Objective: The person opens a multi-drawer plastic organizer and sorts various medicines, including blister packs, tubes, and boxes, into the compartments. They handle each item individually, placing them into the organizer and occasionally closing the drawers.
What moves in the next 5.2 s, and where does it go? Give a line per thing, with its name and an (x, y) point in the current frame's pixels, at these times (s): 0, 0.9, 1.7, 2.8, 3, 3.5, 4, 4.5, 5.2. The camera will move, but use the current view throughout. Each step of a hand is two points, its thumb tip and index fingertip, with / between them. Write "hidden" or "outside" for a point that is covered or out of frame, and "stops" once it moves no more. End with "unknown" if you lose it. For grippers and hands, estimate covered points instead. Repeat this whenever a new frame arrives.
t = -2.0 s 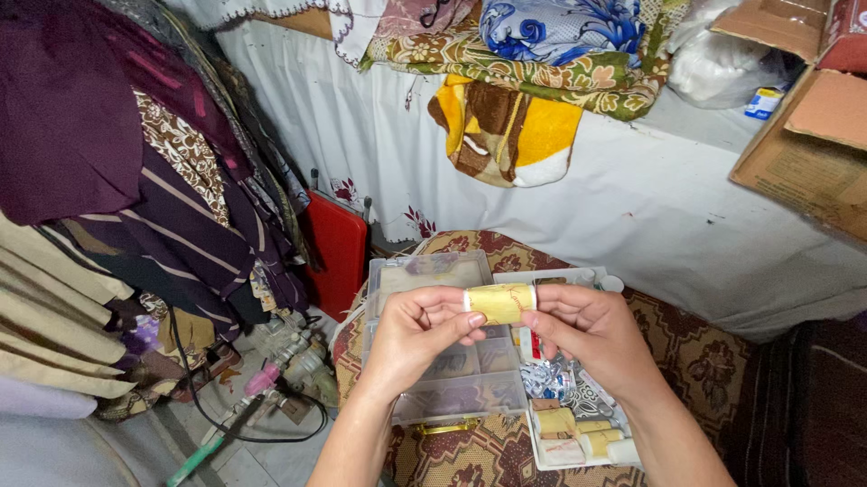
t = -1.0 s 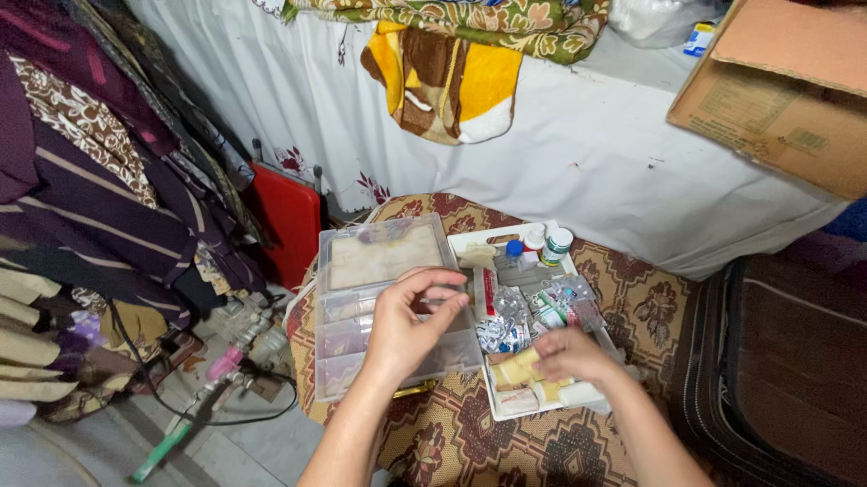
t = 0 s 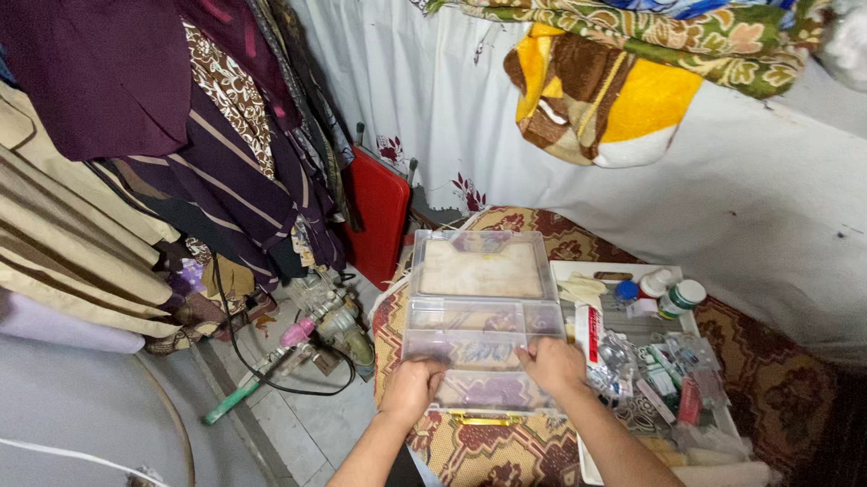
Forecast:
long clear plastic divider: (481, 375) (481, 375) (481, 375) (477, 323) (496, 268) (482, 322) (479, 379) (488, 384) (488, 384)
long clear plastic divider: (484, 334) (484, 334) (484, 334) (484, 334) (489, 343) (488, 341) (490, 344) (502, 348) (490, 343)
small clear plastic divider: (523, 345) (516, 334) (522, 444) stops
left hand: (438, 377)/(446, 368) (472, 379)/(468, 332) (441, 373)/(449, 366) (433, 369)/(439, 360) (434, 336)/(447, 327) (435, 334)/(441, 324) (435, 334)/(444, 334) (444, 336)/(450, 331) (414, 332)/(425, 325)
right hand: (520, 351)/(533, 361) (523, 341)/(531, 354) (574, 330)/(564, 336) (553, 311)/(547, 303) (578, 288)/(576, 281) (562, 327)/(555, 321) (540, 374)/(532, 369) (570, 342)/(562, 326) (562, 330)/(560, 322)

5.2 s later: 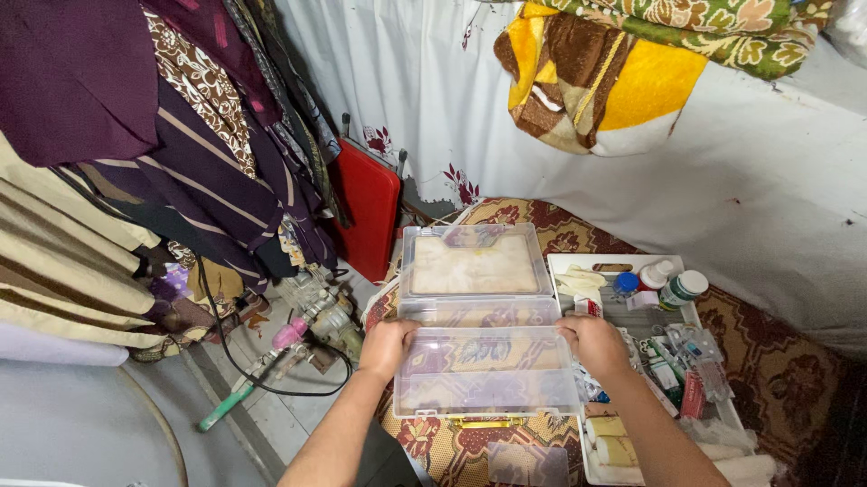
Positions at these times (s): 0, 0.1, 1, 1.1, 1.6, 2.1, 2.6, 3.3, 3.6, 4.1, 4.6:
left hand: (409, 334)/(421, 325) (409, 333)/(420, 324) (403, 345)/(422, 329) (401, 342)/(422, 327) (398, 337)/(420, 322) (399, 338)/(420, 326) (403, 341)/(419, 331) (399, 346)/(421, 329) (400, 345)/(422, 330) (404, 345)/(421, 331) (440, 383)/(449, 354)
right hand: (561, 330)/(559, 321) (561, 328)/(559, 320) (556, 333)/(553, 329) (556, 333)/(553, 328) (555, 333)/(554, 328) (555, 334)/(552, 329) (556, 333)/(551, 329) (555, 331)/(551, 327) (556, 333)/(551, 328) (557, 336)/(552, 331) (533, 385)/(516, 364)

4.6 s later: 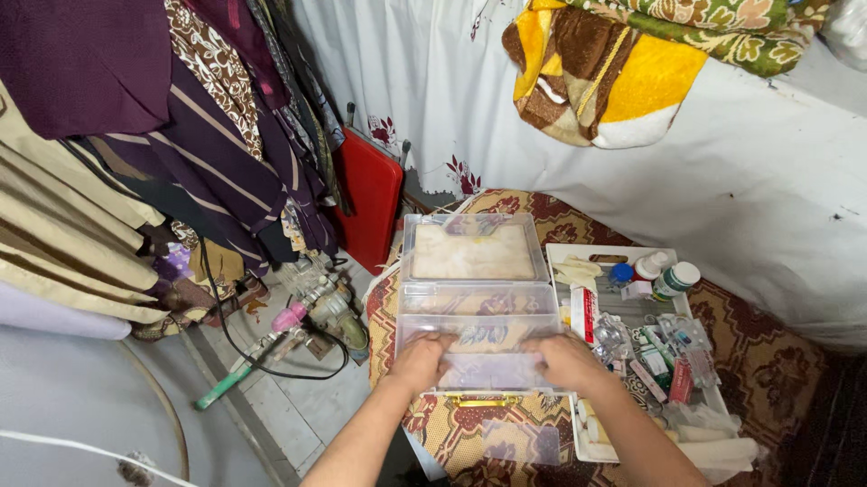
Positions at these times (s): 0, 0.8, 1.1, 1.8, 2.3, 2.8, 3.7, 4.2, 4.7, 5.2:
long clear plastic divider: (488, 368) (486, 355) (482, 347) (487, 357) (487, 358) (488, 355) (486, 356) (486, 357) stops
left hand: (443, 366)/(453, 338) (425, 352)/(425, 338) (399, 348)/(407, 336) (399, 357)/(413, 347) (400, 359)/(416, 348) (402, 351)/(416, 341) (400, 353)/(413, 342) (400, 355)/(414, 345) (403, 357)/(412, 350) (404, 366)/(416, 352)
right hand: (536, 369)/(518, 349) (556, 352)/(543, 333) (567, 344)/(561, 337) (569, 352)/(565, 348) (566, 355)/(563, 351) stops

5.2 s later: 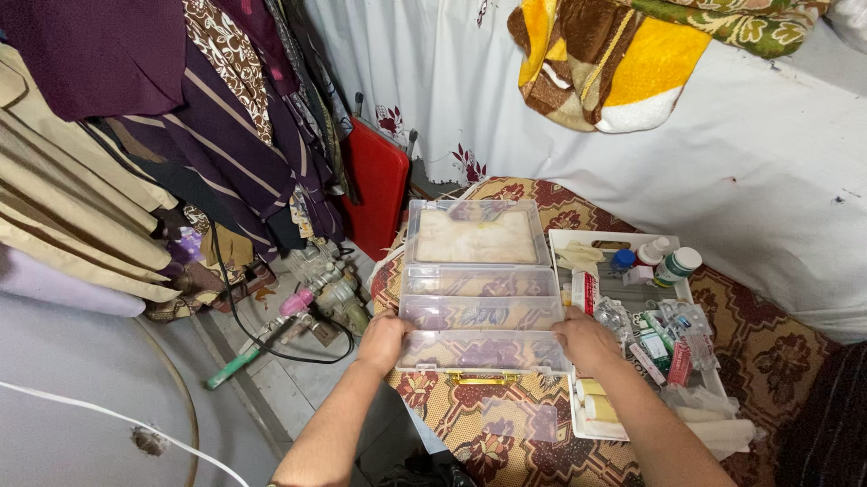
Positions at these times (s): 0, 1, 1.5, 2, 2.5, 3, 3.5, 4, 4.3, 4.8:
small clear plastic divider: (519, 418) (519, 418) (519, 418) (519, 418) (519, 408) (503, 326) (482, 320) (483, 318) (523, 311) (521, 321)
left hand: (402, 343)/(415, 330) (420, 345)/(431, 329) (423, 343)/(433, 330) (423, 347)/(439, 328) (457, 361)/(468, 342) (439, 350)/(435, 319) (443, 365)/(415, 307) (451, 365)/(430, 307) (473, 381)/(468, 320) (482, 382)/(484, 326)
right hand: (560, 338)/(553, 334) (547, 351)/(526, 334) (547, 349)/(525, 332) (540, 347)/(522, 325) (519, 436)/(508, 396) (515, 327)/(508, 333) (483, 343)/(496, 353) (488, 342)/(500, 350) (526, 330)/(536, 341) (520, 342)/(535, 341)

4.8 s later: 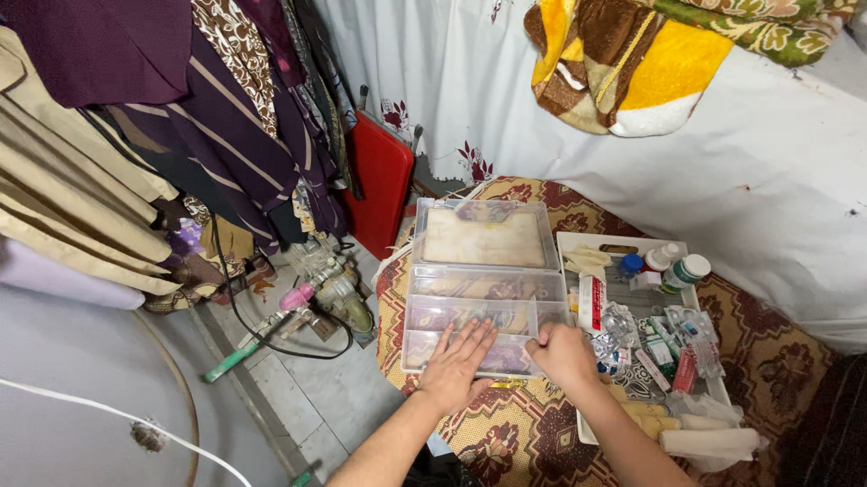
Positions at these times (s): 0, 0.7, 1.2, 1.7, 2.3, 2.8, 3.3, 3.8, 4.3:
small clear plastic divider: (534, 325) (528, 327) (528, 328) (534, 353) stops
gold blister pack: hidden hidden hidden hidden outside outside outside outside (774, 306)
left hand: (490, 384)/(493, 328) (489, 387)/(492, 331) (487, 387)/(493, 333) (516, 361)/(526, 311) outside/(729, 445) outside/(766, 471) (752, 338)/(754, 335) (720, 285)/(738, 261) (597, 271)/(613, 224)
right hand: (529, 345)/(544, 344) (525, 356)/(539, 357) (528, 360)/(534, 363) (576, 344)/(577, 347) outside outside outside outside (821, 357)/(865, 281)

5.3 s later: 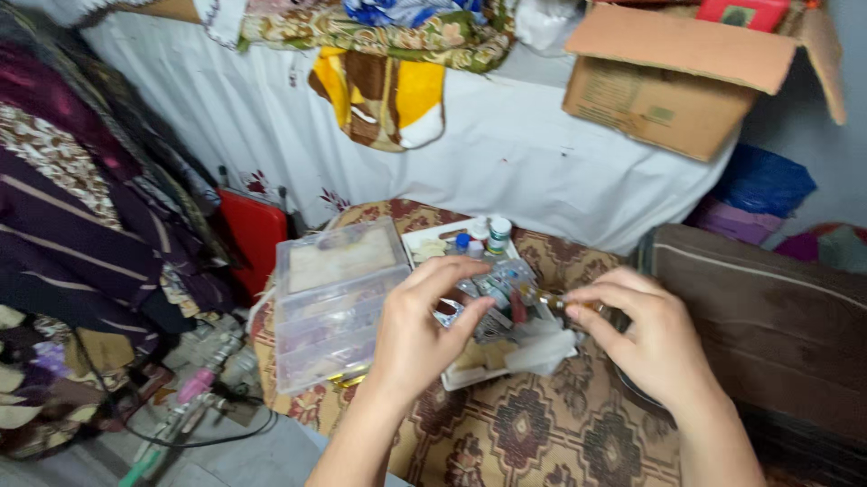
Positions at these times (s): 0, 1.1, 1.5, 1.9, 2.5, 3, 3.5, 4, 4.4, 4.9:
yellow-wrapped bandage roll: (469, 360) (462, 353) (404, 228) (335, 183) (276, 188) (243, 207) (257, 234) (316, 315) (308, 320) hidden
gold blister pack: (549, 299) (538, 349) (534, 367) hidden hidden hidden hidden hidden hidden hidden
left hand: (490, 301)/(483, 269) (407, 279)/(406, 266) (374, 242)/(387, 230) (338, 220)/(337, 194) (294, 228)/(293, 194) (273, 249)/(263, 213) (256, 261)/(245, 240) (263, 324)/(274, 303) (299, 334)/(307, 328) (313, 310)/(316, 293)
right hand: (578, 315)/(576, 297) (483, 363)/(476, 351) (449, 249)/(438, 224) (424, 213)/(413, 182) (408, 216)/(388, 170) (336, 239)/(331, 185) (310, 248)/(305, 227) (335, 316)/(339, 306) (332, 331)/(334, 323) (339, 308)/(342, 297)

